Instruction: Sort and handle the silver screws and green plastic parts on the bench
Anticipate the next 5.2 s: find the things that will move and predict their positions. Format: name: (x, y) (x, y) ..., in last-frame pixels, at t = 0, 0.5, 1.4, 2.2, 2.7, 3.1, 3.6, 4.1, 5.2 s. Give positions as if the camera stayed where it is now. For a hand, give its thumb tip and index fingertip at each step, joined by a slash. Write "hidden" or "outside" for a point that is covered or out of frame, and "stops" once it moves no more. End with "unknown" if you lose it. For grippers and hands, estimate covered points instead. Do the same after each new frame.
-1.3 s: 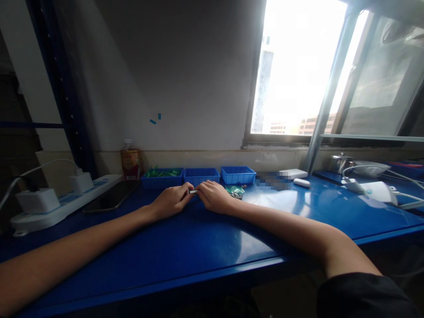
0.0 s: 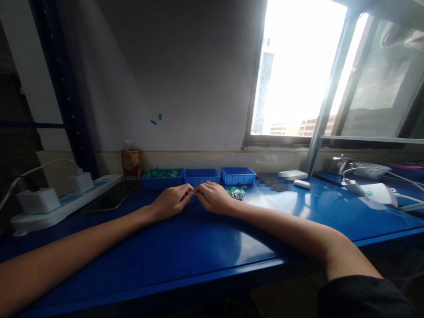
right hand: (196, 195)/(198, 195) (195, 200)/(196, 194) (197, 198)/(196, 192) (198, 195)/(201, 197) (197, 198)/(196, 193) (198, 194)/(199, 196) (196, 198)/(199, 195) (196, 200)/(201, 200) (194, 205)/(200, 203)

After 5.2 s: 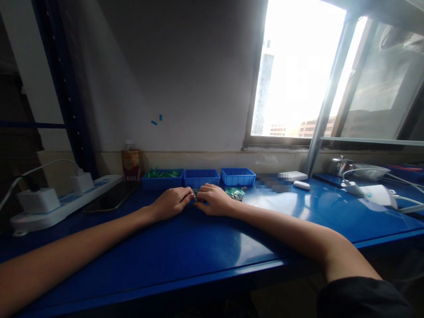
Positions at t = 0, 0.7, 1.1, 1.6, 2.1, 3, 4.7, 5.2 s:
left hand: (193, 196)/(192, 200) (193, 199)/(195, 195) (193, 200)/(195, 198) (193, 195)/(192, 199) (193, 194)/(192, 195) (182, 198)/(187, 193) unknown
right hand: (194, 206)/(200, 204) (195, 203)/(199, 204) (195, 204)/(200, 205) (194, 203)/(198, 201) (198, 195)/(200, 194) (215, 179)/(216, 174) (198, 200)/(196, 200) (198, 199)/(196, 199)

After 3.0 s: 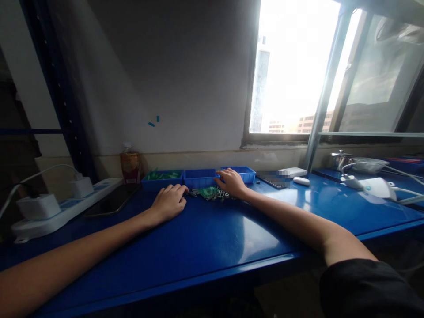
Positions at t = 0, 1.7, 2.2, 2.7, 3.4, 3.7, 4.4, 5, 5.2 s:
small silver metal connector: hidden (193, 200) (196, 198) (193, 191) (194, 193) (196, 193) (195, 187) (187, 191) (188, 187)
right hand: (215, 179)/(216, 173) (198, 200)/(197, 200) (199, 198)/(197, 199) (195, 195)/(196, 196) (198, 193)/(197, 199) (197, 189)/(199, 200) (196, 192)/(196, 194) (190, 192)/(191, 194) (189, 193)/(189, 189)

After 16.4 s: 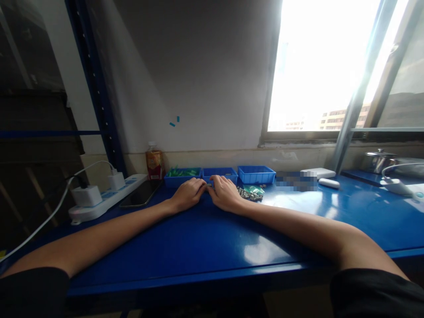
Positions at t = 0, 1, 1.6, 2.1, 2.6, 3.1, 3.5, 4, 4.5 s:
left hand: (206, 187)/(206, 189) (205, 187)/(207, 187) (194, 174)/(200, 174) (193, 173)/(199, 175) (200, 180)/(204, 182) (202, 195)/(205, 195) (203, 196)/(205, 193) (203, 191)/(203, 189) (202, 191)/(203, 188)
right hand: (209, 187)/(211, 183) (222, 172)/(223, 170) (195, 204)/(192, 196) (193, 204)/(194, 200) (203, 197)/(200, 196) (201, 207)/(193, 209) (204, 204)/(198, 207) (197, 201)/(202, 200) (197, 203)/(194, 204)

